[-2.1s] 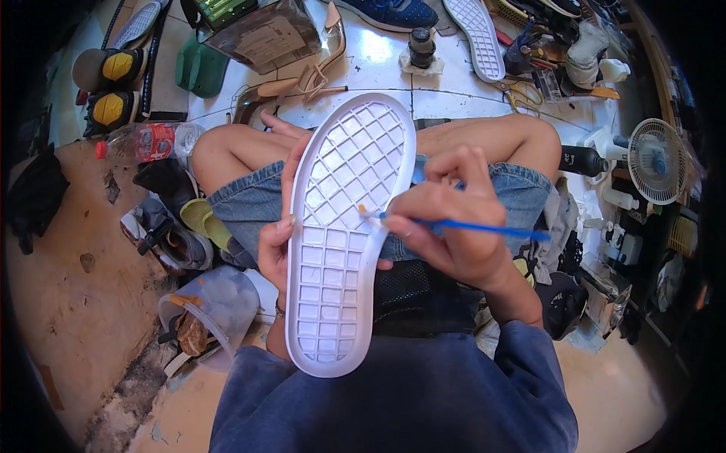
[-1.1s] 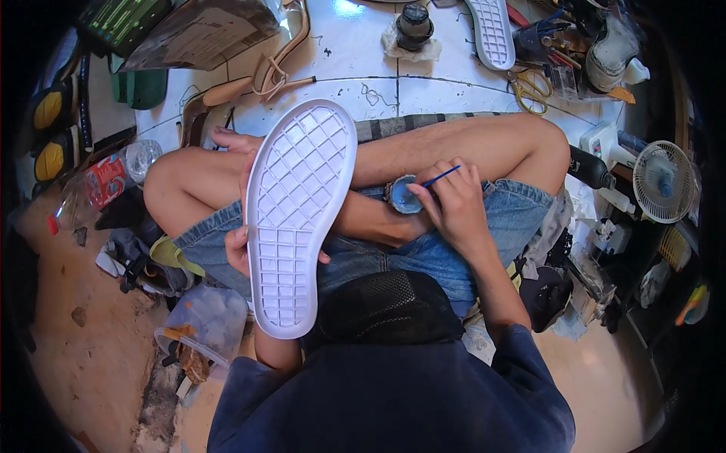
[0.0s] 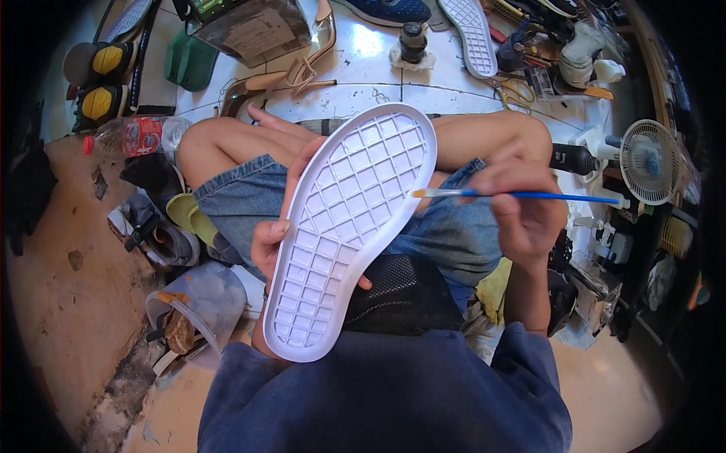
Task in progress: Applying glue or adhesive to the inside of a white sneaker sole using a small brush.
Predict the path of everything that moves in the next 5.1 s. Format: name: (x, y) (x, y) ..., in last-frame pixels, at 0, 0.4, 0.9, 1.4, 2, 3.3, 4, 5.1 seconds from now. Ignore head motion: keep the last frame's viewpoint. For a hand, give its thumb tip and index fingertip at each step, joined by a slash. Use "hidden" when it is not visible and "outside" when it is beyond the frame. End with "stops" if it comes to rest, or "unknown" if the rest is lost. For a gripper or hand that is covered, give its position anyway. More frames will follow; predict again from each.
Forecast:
white grid-patterned sneaker sole: (340, 229) (340, 242) (336, 244) (333, 241) (330, 241) (325, 189) (350, 250) (323, 247)
small blue-handled brush: (516, 195) (515, 207) (500, 178) (504, 166) (477, 155) (455, 148) (524, 208) (473, 177)
left hand: (266, 225)/(322, 140) (257, 245)/(320, 150) (266, 238)/(353, 218) (261, 224)/(335, 186) (264, 234)/(316, 162) (261, 177)/(322, 157) (281, 218)/(371, 189) (254, 220)/(340, 188)
right hand: (501, 196)/(495, 182) (460, 206)/(463, 190) (448, 185)/(454, 169) (438, 177)/(450, 164) (429, 176)/(436, 162) (428, 157)/(439, 158) (477, 197)/(484, 188) (451, 186)/(454, 170)

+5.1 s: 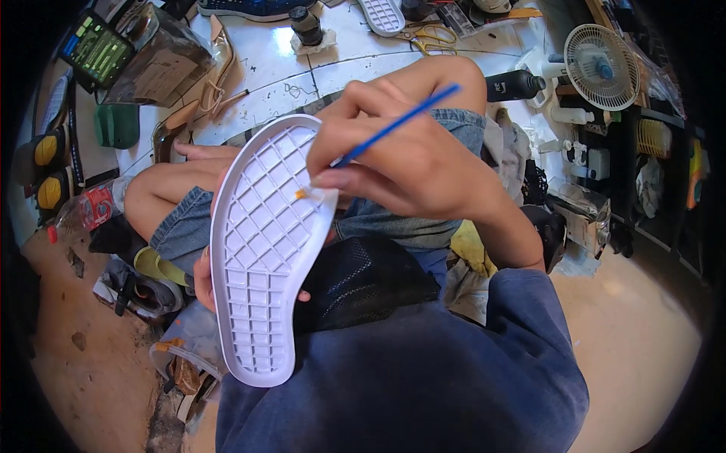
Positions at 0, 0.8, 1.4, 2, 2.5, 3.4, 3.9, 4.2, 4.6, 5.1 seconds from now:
white grid-patterned sneaker sole: (264, 249) (227, 172) (240, 183) (267, 199) (270, 236) (273, 253) stops
small blue-handled brush: (377, 138) (362, 134) (367, 134) (405, 118) (457, 114) (413, 187) (399, 67) (371, 68) (365, 75) (365, 105)
left hand: (197, 241)/(266, 189) (175, 184)/(223, 134) (181, 181)/(239, 144) (202, 198)/(258, 165) (194, 239)/(268, 175) (198, 258)/(249, 187) (204, 261)/(256, 217) (208, 258)/(264, 221) (212, 254)/(267, 211) (210, 262)/(256, 204)
right hand: (356, 155)/(351, 138) (346, 152)/(358, 136) (353, 151)/(362, 143) (361, 136)/(369, 132) (415, 108)/(426, 88) (341, 195)/(344, 176) (326, 135)/(324, 113) (308, 131)/(302, 107) (306, 141)/(301, 121) (313, 153)/(306, 141)

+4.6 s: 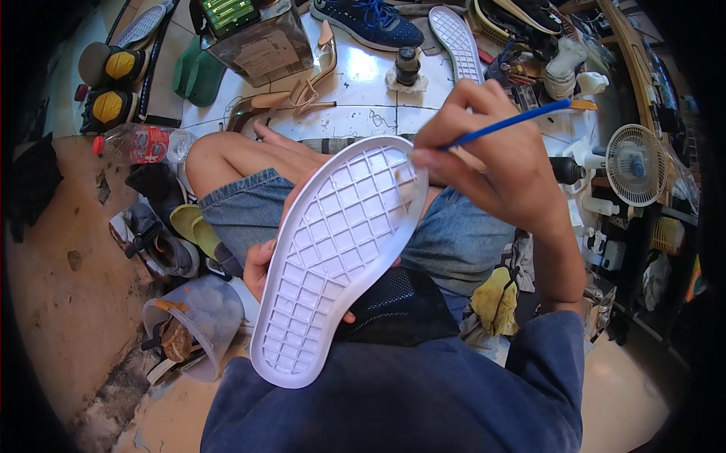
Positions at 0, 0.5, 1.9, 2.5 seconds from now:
white grid-patterned sneaker sole: (330, 259) (330, 262) (333, 246) (332, 118)
small blue-handled brush: (482, 134) (474, 155) (458, 163) (559, 204)
left hand: (267, 241)/(334, 218) (264, 249)/(326, 208) (288, 256)/(303, 171) (273, 148)/(315, 125)
right hand: (419, 167)/(426, 150) (419, 178)/(424, 168) (430, 165)/(435, 161) (560, 197)/(548, 188)

